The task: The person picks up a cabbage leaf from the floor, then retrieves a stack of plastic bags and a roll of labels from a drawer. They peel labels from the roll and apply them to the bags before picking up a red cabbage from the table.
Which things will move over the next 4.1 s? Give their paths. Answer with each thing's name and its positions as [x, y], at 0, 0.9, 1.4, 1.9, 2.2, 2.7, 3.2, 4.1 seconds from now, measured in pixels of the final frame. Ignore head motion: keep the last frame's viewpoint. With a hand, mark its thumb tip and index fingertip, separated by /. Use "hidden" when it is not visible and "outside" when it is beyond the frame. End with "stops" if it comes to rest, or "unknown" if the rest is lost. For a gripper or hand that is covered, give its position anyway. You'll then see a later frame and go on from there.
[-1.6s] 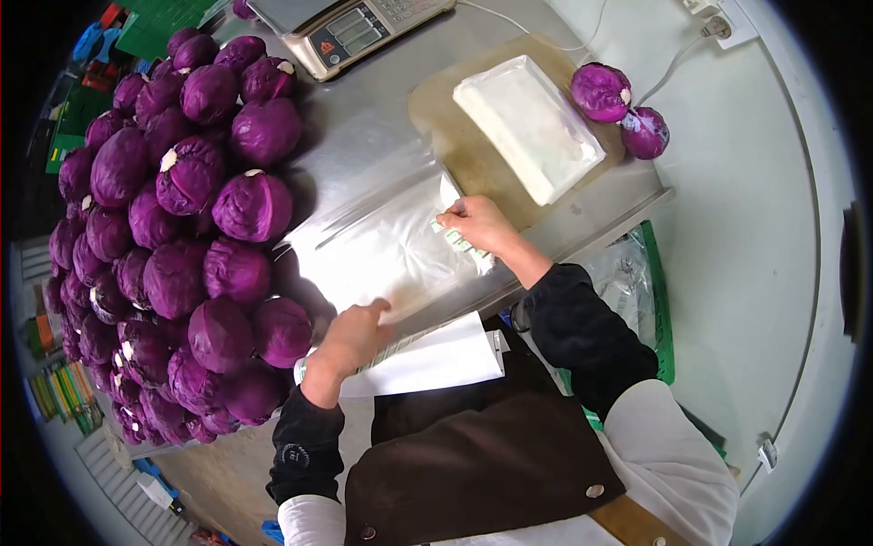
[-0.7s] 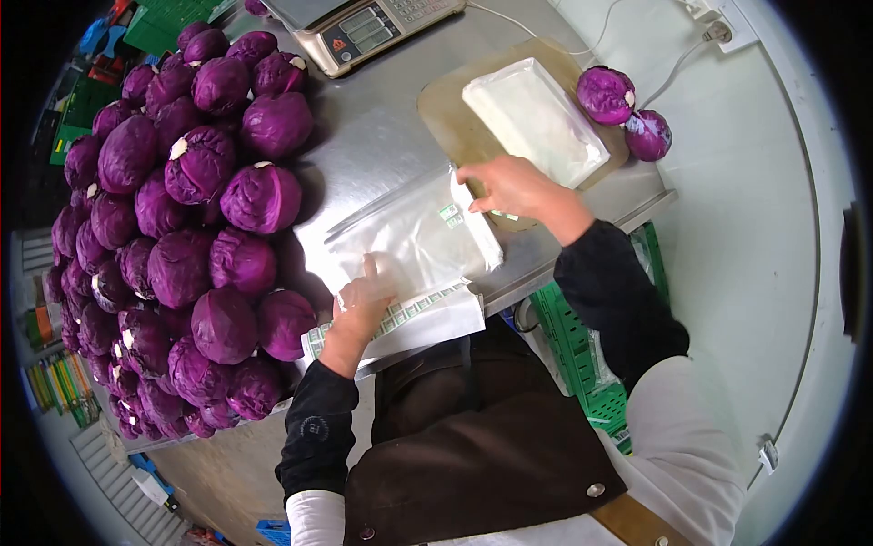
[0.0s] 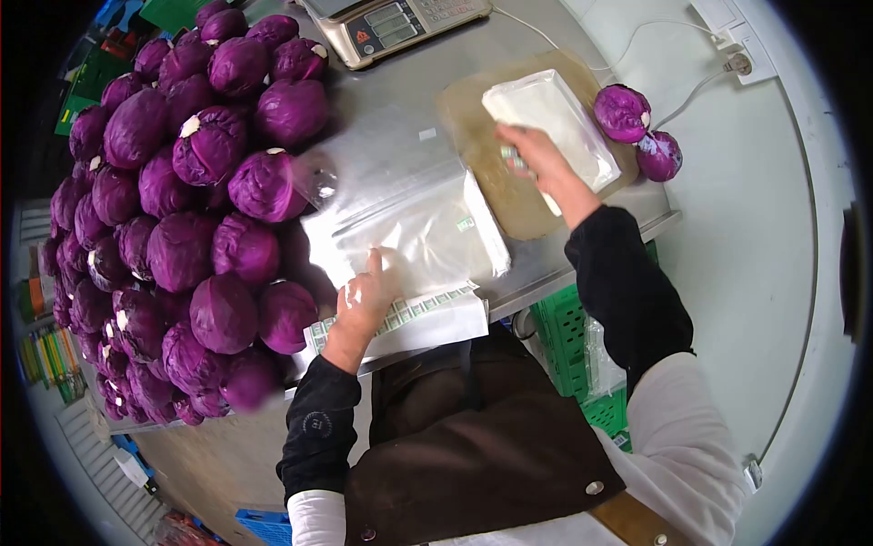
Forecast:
white sheet of green labels: [405, 322] [307, 217] [415, 327] [414, 349] [411, 328] [432, 341] [421, 324] [364, 288]
red cabbage: [224, 313] [224, 313] [224, 313] [224, 313] [224, 313] [224, 313] [222, 313] [131, 363]
clear plastic bag: [382, 184] [411, 150] [411, 150] hidden hidden hidden hidden hidden
short strip of green labels: [513, 158] [518, 212] hidden hidden hidden hidden hidden hidden
left hand: [395, 292]/[371, 252] [279, 233]/[291, 220] [388, 282]/[381, 277] [368, 300]/[365, 285] [377, 280]/[375, 275] [389, 293]/[381, 282] [249, 331]/[185, 303] [125, 398]/[99, 367]
right hand: [497, 129]/[494, 135] [511, 187]/[510, 186] [465, 202]/[481, 186] [457, 220]/[453, 201] [470, 194]/[479, 179] [464, 261]/[460, 218] [468, 335]/[461, 310] [409, 309]/[407, 294]

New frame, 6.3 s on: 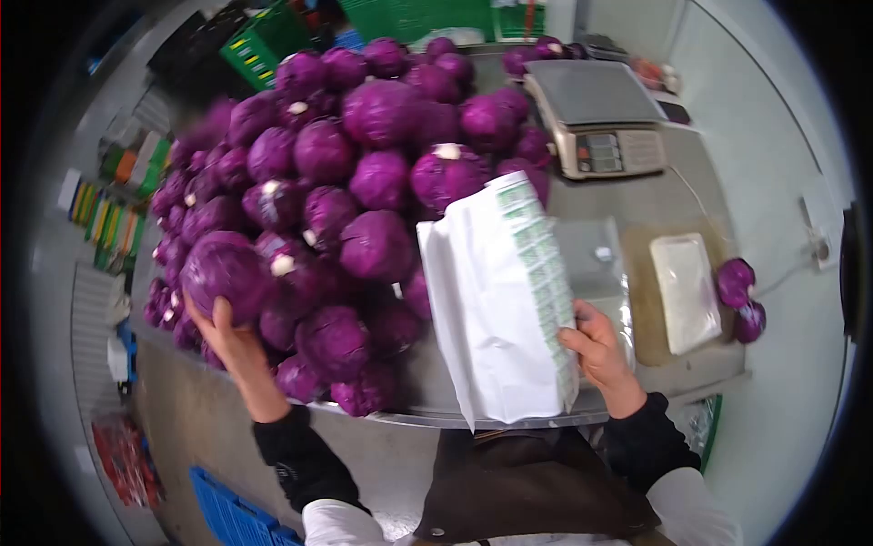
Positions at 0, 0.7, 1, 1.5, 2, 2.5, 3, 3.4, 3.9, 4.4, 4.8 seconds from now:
white sheet of green labels: [498, 300] [555, 378] [569, 401] [581, 422] [574, 429] [561, 426] [559, 430] [541, 420] [483, 450] [471, 447] [468, 432]
red cabbage: [225, 276] [257, 240] [257, 240] [257, 240] [257, 240] [257, 240] [257, 240] [257, 240] hidden hidden hidden
short strip of green labels: hidden hidden hidden hidden hidden hidden hidden [533, 386] [627, 360] [625, 352] [643, 353]
left hand: [219, 304]/[201, 282] [505, 361]/[503, 342] [511, 365]/[512, 363] [527, 378]/[523, 379] [523, 382]/[517, 380] [510, 384]/[505, 384] [509, 382]/[503, 385] [486, 369]/[482, 373] [434, 321]/[459, 326] [537, 379]/[534, 358] [529, 357]/[526, 345]
right hand: [562, 335]/[552, 311] [598, 387]/[595, 369] [609, 399]/[611, 391] [604, 407]/[596, 385] [584, 393]/[577, 395] [566, 404]/[572, 392] [556, 402]/[562, 396] [555, 391]/[564, 385] [634, 337]/[629, 347] [623, 334]/[629, 344] [650, 327]/[641, 340]

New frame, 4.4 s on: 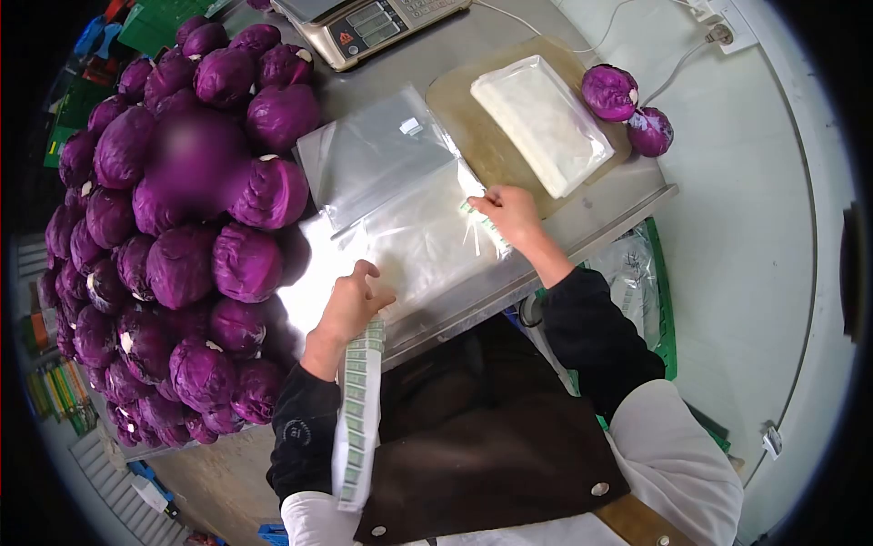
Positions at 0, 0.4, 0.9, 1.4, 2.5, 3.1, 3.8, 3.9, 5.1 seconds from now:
white sheet of green labels: [359, 409] [354, 391] [351, 399] [337, 401] [325, 405] [321, 395] [365, 387] [366, 387] [349, 402]
short strip of green labels: [486, 224] [505, 218] hidden hidden hidden hidden hidden hidden hidden
left hand: [390, 304]/[377, 282] [376, 281]/[367, 270] [378, 287]/[367, 272] [365, 276]/[361, 270] [353, 268]/[353, 268] [285, 223]/[292, 222] [302, 227]/[298, 234] [302, 229]/[298, 238] [354, 275]/[350, 272]
right hand: [471, 205]/[489, 212] [498, 184]/[497, 202] [463, 213]/[481, 199] [459, 211]/[467, 199] [466, 204]/[458, 188] [443, 198]/[445, 197] [332, 261]/[347, 285] [333, 265]/[349, 284] [449, 204]/[452, 213]

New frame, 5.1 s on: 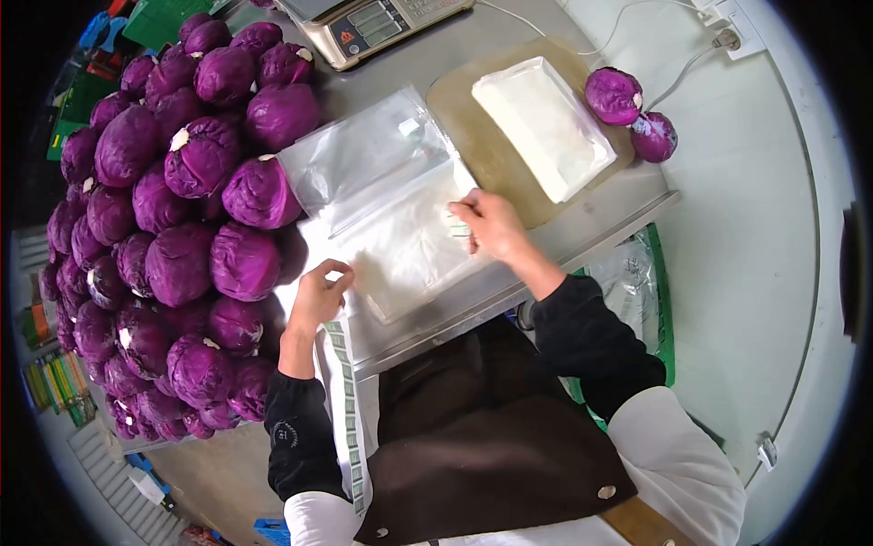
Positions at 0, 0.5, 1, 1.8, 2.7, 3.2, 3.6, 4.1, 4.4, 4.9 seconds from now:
white sheet of green labels: [342, 403] [369, 386] [327, 369] [352, 385] [346, 376] [345, 355] [379, 329] [370, 304] [402, 327] [421, 347]
short strip of green labels: [460, 227] [471, 209] [461, 216] hidden hidden hidden hidden hidden hidden hidden
left hand: [351, 276]/[347, 273] [384, 277]/[372, 264] [342, 264]/[339, 262] [380, 278]/[376, 277] [366, 260]/[363, 257] [277, 204]/[290, 218] [293, 272]/[278, 238] [233, 336]/[198, 297] [373, 337]/[354, 308] [372, 354]/[364, 348]
right hand: [446, 208]/[450, 217] [472, 197]/[486, 197] [463, 199]/[465, 190] [451, 202]/[453, 185] [494, 154]/[498, 158] [350, 346]/[357, 306] [396, 313]/[388, 282] [444, 305]/[428, 271] [446, 329]/[427, 296] [465, 313]/[470, 305]

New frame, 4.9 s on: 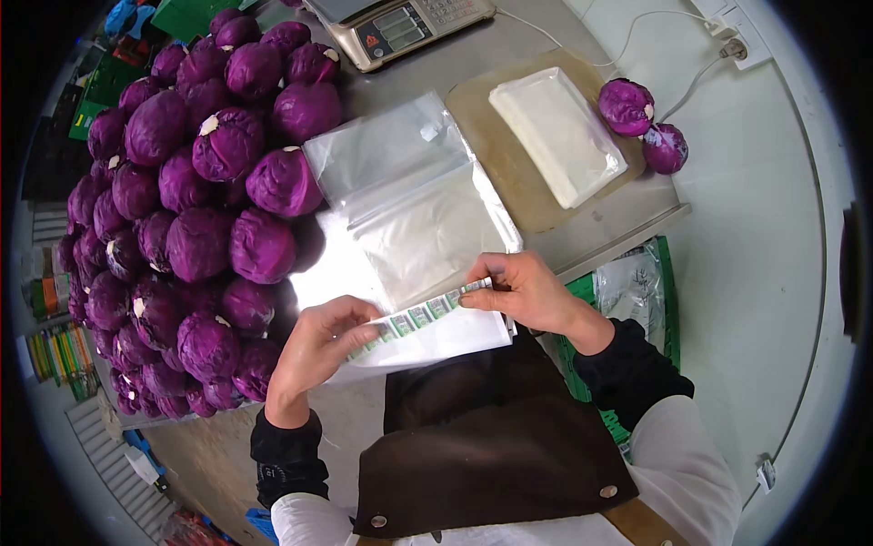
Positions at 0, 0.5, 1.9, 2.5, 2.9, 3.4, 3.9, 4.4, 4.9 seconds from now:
white sheet of green labels: [423, 332] [412, 364] [426, 375] [380, 372] [391, 336] [411, 328] [354, 287] [377, 314] [391, 321]
short strip of green labels: [426, 313] [425, 336] [439, 354] [497, 230] [497, 231] [492, 227] [506, 236] [518, 202] [528, 183]
left hand: [376, 335]/[369, 329] [377, 355]/[370, 362] [404, 357]/[399, 360] [364, 323]/[363, 313] [389, 281]/[379, 261] [382, 288]/[378, 275] [338, 263]/[354, 263] [329, 243]/[336, 242] [353, 248]/[359, 247]
right hand: [467, 302]/[473, 295] [472, 326]/[470, 324] [431, 349]/[444, 331] [492, 201]/[499, 209] [483, 206]/[498, 211] [471, 208]/[484, 207] [485, 199]/[490, 188] [503, 176]/[510, 167] [503, 165]/[513, 153]

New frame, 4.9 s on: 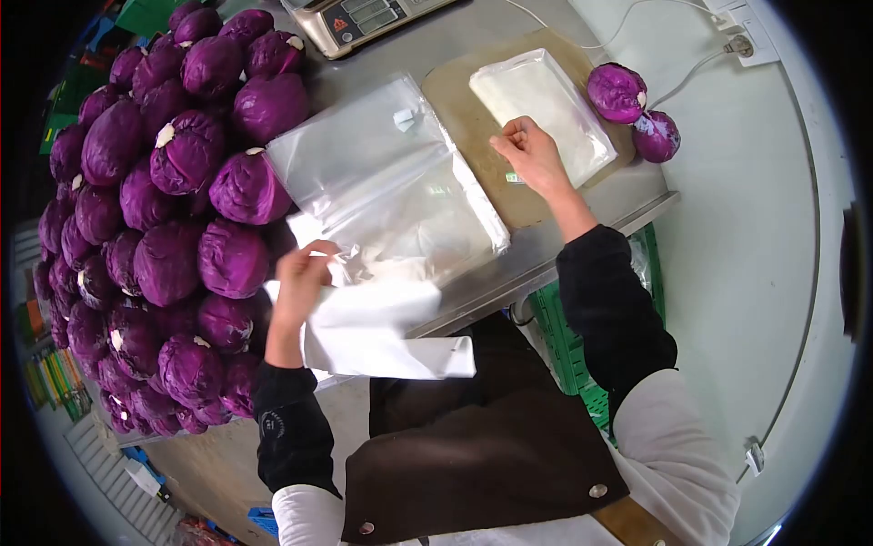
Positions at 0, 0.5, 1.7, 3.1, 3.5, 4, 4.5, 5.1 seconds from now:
white sheet of green labels: [375, 332] [407, 341] [420, 342] [440, 348] [441, 350] [435, 349] [441, 355] [430, 351]
short strip of green labels: [514, 176] [428, 181] hidden hidden hidden hidden hidden hidden
left hand: [329, 257]/[335, 255] [380, 280]/[374, 276] [370, 258]/[361, 247] [383, 342]/[382, 338] [399, 339]/[398, 334] [390, 337]/[391, 331] [398, 344]/[399, 338] [390, 328]/[393, 326]
right hand: [487, 158]/[498, 143] [452, 195]/[440, 182] [399, 302]/[406, 276] [482, 332]/[485, 319] [424, 332]/[435, 318] [442, 338]/[436, 313] [435, 320]/[428, 306] [416, 325]/[426, 314]

